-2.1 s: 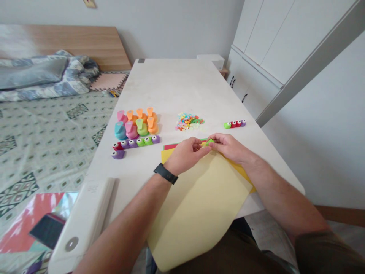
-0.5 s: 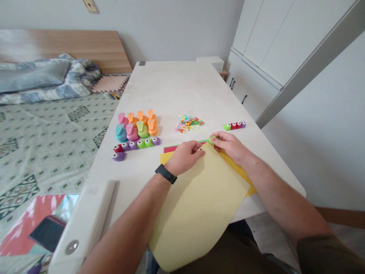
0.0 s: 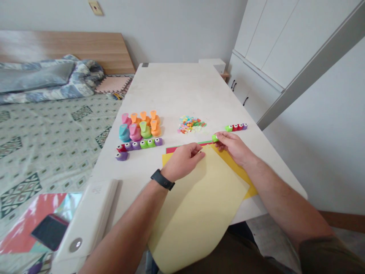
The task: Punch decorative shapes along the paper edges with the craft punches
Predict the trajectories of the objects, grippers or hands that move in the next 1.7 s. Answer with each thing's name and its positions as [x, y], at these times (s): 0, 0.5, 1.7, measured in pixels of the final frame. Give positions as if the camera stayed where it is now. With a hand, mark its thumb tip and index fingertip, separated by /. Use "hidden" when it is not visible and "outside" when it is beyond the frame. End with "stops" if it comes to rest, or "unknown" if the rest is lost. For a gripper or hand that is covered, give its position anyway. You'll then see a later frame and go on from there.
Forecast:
small green craft punch: [215, 138] [213, 136] [202, 124]
left hand: [205, 154]/[202, 157] [202, 161]/[199, 166] [200, 162]/[199, 166]
right hand: [216, 135]/[215, 138] [215, 131]/[213, 136] [202, 118]/[203, 127]

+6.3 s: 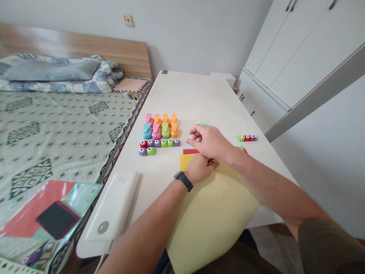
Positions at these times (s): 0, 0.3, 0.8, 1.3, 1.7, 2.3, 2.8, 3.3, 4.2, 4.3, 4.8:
small green craft punch: [241, 138] [241, 138] [241, 137] [230, 147] [230, 150] [228, 154] stops
left hand: [219, 162]/[215, 166] [218, 162]/[213, 167] [219, 161]/[212, 166] [219, 158]/[212, 165] [219, 157]/[212, 164] [219, 157]/[213, 164] [219, 157]/[213, 164] [219, 158]/[213, 164] [221, 158]/[214, 164] [224, 160]/[215, 163] [231, 160]/[219, 162]
right hand: [189, 140]/[191, 136] [237, 132]/[237, 127] [242, 138]/[242, 137] [229, 152]/[229, 143] [229, 158]/[227, 148] [226, 161]/[224, 151] [228, 158]/[223, 151] [227, 159]/[222, 152] [225, 159]/[222, 153] stops

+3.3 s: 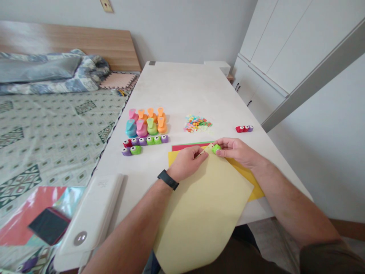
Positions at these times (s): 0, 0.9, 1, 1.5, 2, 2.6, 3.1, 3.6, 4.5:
small green craft punch: [216, 148] [216, 149] [217, 149] [216, 150] [215, 150] [218, 143] [221, 137] [217, 133] [218, 131]
left hand: [208, 153]/[202, 160] [210, 154]/[203, 160] [213, 155]/[204, 159] [220, 155]/[209, 158] [219, 155]/[206, 159] [211, 152]/[209, 153] [208, 152]/[207, 156] stops
right hand: [216, 154]/[212, 147] [214, 154]/[212, 148] [214, 155]/[211, 148] [214, 157]/[211, 150] [213, 157]/[210, 150] [217, 146]/[214, 142] [223, 134]/[219, 140] [218, 128]/[216, 134] [219, 128]/[217, 131]

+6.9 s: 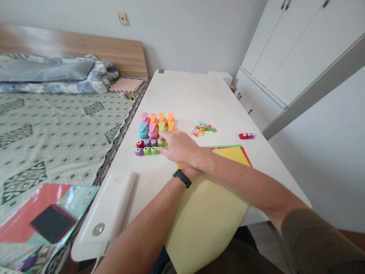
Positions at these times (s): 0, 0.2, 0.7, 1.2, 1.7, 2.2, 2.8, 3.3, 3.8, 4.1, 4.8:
small red craft punch: [242, 136] [242, 136] [243, 135] [231, 138] [224, 149] [228, 146] [227, 150] stops
right hand: [159, 147]/[163, 142] [188, 136]/[188, 131] [245, 137]/[243, 135] [235, 138]/[233, 137] [225, 149]/[225, 148] [226, 147]/[227, 146] [227, 152]/[228, 148] [227, 154]/[229, 148] [227, 154]/[229, 148] stops

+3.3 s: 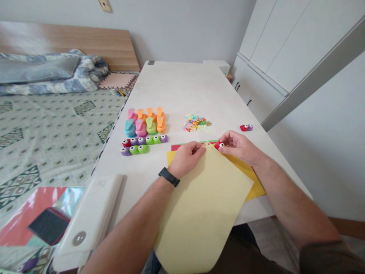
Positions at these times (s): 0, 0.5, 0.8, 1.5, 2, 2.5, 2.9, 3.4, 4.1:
right hand: [219, 150]/[221, 143] [219, 150]/[221, 143] [218, 150]/[221, 143] [216, 152]/[219, 146] [214, 154]/[216, 147] [214, 155]/[213, 146] stops

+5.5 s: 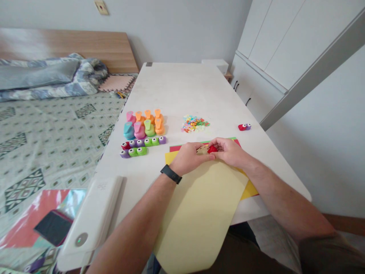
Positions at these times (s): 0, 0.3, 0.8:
left hand: [216, 156]/[207, 156] [213, 154]/[207, 153] [205, 152]/[205, 155]

